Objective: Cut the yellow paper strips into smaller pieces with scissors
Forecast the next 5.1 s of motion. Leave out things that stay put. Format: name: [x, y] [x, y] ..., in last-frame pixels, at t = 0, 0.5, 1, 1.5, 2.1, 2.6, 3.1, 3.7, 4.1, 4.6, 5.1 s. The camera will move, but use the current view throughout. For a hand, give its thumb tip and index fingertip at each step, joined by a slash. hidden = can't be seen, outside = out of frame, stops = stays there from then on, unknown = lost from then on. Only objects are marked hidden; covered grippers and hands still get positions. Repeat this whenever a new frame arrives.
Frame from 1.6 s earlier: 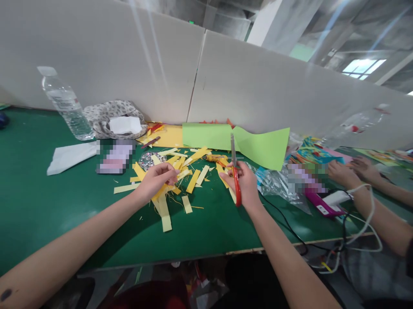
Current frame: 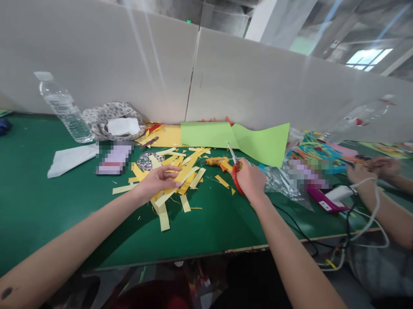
scissors with red and yellow handles: [236, 166] [233, 166] [214, 175] [232, 171] [251, 159] [212, 178] [217, 178] [210, 180] [210, 183] [221, 174] [216, 176]
long yellow paper strip: hidden [172, 175] [194, 194] [220, 172] [216, 174] [193, 183] [187, 181] [196, 176] [194, 177] [203, 174] [198, 177]
left hand: [181, 185]/[181, 172] [180, 177]/[179, 178] [193, 199]/[191, 196] [188, 182]/[188, 185] [191, 203]/[186, 197] [184, 182]/[190, 192] [183, 175]/[182, 182] [193, 193]/[189, 196] [192, 192]/[189, 191] [191, 186]/[190, 196] [194, 192]/[193, 199]
right hand: [233, 169]/[239, 165] [218, 166]/[224, 165] [200, 182]/[205, 173] [210, 171]/[221, 168] [225, 161]/[241, 154] [202, 190]/[202, 175] [200, 183]/[206, 173] [190, 186]/[199, 176] [192, 181]/[200, 178] [199, 176]/[211, 171] [196, 183]/[205, 175]

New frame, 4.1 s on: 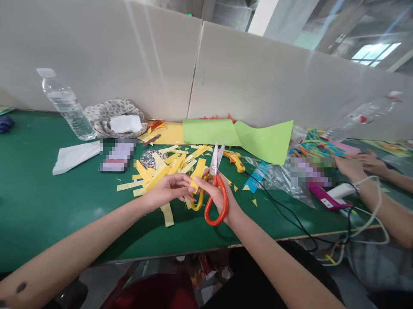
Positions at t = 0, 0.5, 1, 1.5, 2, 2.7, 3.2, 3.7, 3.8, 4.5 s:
scissors with red and yellow handles: [214, 179] [224, 171] [219, 173] [223, 170] [222, 171] [221, 171] [221, 170] [225, 170] [226, 170] [211, 179]
long yellow paper strip: [198, 174] [207, 171] [202, 174] [204, 173] [204, 174] [202, 176] [203, 175] [197, 176] [198, 176] [196, 201]
left hand: [196, 189]/[193, 188] [195, 182]/[194, 193] [198, 189]/[196, 195] [197, 193]/[197, 192] [196, 191]/[197, 195] [198, 191]/[197, 195] [198, 191]/[197, 195] [190, 183]/[191, 186] [188, 185]/[191, 185] [184, 184]/[190, 182]
right hand: [196, 177]/[204, 175] [203, 173]/[215, 168] [200, 180]/[209, 172] [202, 176]/[213, 170] [201, 177]/[212, 172] [201, 180]/[211, 171] [202, 178]/[211, 171] [207, 169]/[214, 167] [211, 165]/[214, 167] [193, 189]/[202, 180]

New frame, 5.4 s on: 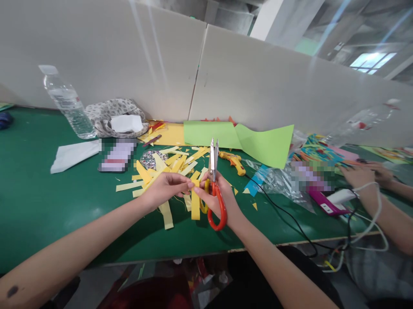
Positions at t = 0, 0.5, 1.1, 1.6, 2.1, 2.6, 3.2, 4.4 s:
scissors with red and yellow handles: [214, 180] [209, 183] [217, 179] [216, 179] [221, 180] [217, 184] [213, 188] [204, 188]
long yellow paper strip: [196, 198] [193, 194] [190, 176] [189, 175] [190, 174] [192, 176] [186, 176] [186, 179]
left hand: [194, 185]/[193, 187] [191, 180]/[190, 181] [177, 163]/[175, 164] [178, 163]/[176, 163] [179, 165]/[179, 164] [191, 180]/[191, 176] [189, 177]/[185, 180] [187, 179]/[187, 178]

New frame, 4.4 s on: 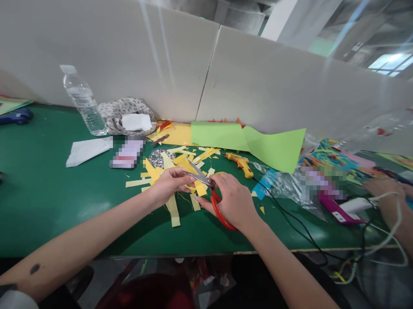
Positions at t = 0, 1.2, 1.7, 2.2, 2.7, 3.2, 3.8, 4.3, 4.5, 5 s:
scissors with red and yellow handles: [212, 189] [212, 187] [213, 186] [219, 182] [218, 185] [217, 186] [212, 189] stops
long yellow paper strip: [195, 179] [195, 178] [193, 175] [195, 179] [195, 178] [196, 176] [199, 186] [201, 189] stops
left hand: [196, 179]/[196, 177] [196, 178]/[194, 178] [197, 176]/[193, 178] [198, 181]/[192, 181] [194, 174]/[188, 173] [190, 170]/[183, 169] [194, 177]/[191, 174] [197, 180]/[194, 176] stops
right hand: [201, 196]/[210, 186] [199, 195]/[209, 186] [198, 196]/[209, 185] [201, 190]/[208, 182] [204, 193]/[208, 182] [202, 197]/[210, 182] [194, 207]/[207, 186] [195, 203]/[207, 185] [197, 201]/[208, 187] [199, 200]/[208, 188]

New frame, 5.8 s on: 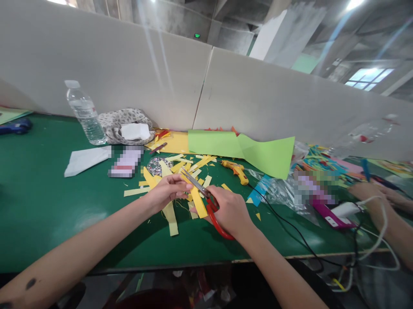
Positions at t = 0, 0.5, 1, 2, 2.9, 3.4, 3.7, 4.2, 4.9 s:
scissors with red and yellow handles: [208, 196] [207, 194] [208, 195] [207, 197] [208, 197] [211, 193] [214, 190] [217, 189] [210, 192]
long yellow paper strip: [196, 197] [197, 194] [193, 194] [193, 199] [193, 200] [194, 193] [193, 191] [194, 185] [178, 168]
left hand: [193, 186]/[192, 182] [192, 183]/[190, 183] [191, 181]/[188, 182] [192, 185]/[189, 185] [193, 189]/[190, 189] [193, 185]/[187, 186] [191, 183]/[185, 182] [200, 203]/[196, 202] [192, 181]/[184, 181]
right hand: [198, 204]/[206, 196] [202, 200]/[207, 195] [200, 206]/[207, 194] [207, 206]/[207, 197] [199, 205]/[208, 197] [200, 198]/[206, 197] [203, 202]/[206, 192] [201, 200]/[208, 189] [198, 201]/[207, 188]

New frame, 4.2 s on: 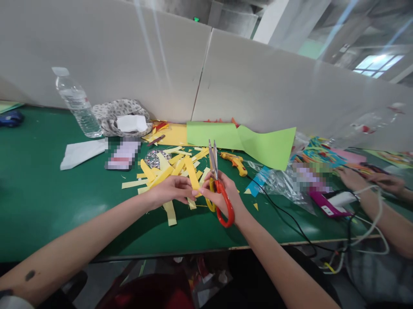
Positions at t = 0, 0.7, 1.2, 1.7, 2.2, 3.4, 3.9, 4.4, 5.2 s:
scissors with red and yellow handles: [216, 180] [209, 183] [206, 185] stops
long yellow paper strip: [192, 176] [176, 159] [176, 160] [170, 157] [173, 163] stops
left hand: [198, 194]/[195, 193] [190, 173]/[182, 173] [192, 175]/[184, 174] [188, 171]/[182, 170] [192, 176]/[188, 171] [189, 174]/[186, 175] [190, 174]/[187, 176] [189, 173]/[186, 175] [188, 172]/[183, 175]
right hand: [199, 190]/[207, 180] [197, 192]/[205, 179] [193, 195]/[202, 183] [193, 195]/[203, 185] [193, 195]/[202, 184] [192, 196]/[203, 186] [192, 195]/[204, 188] stops

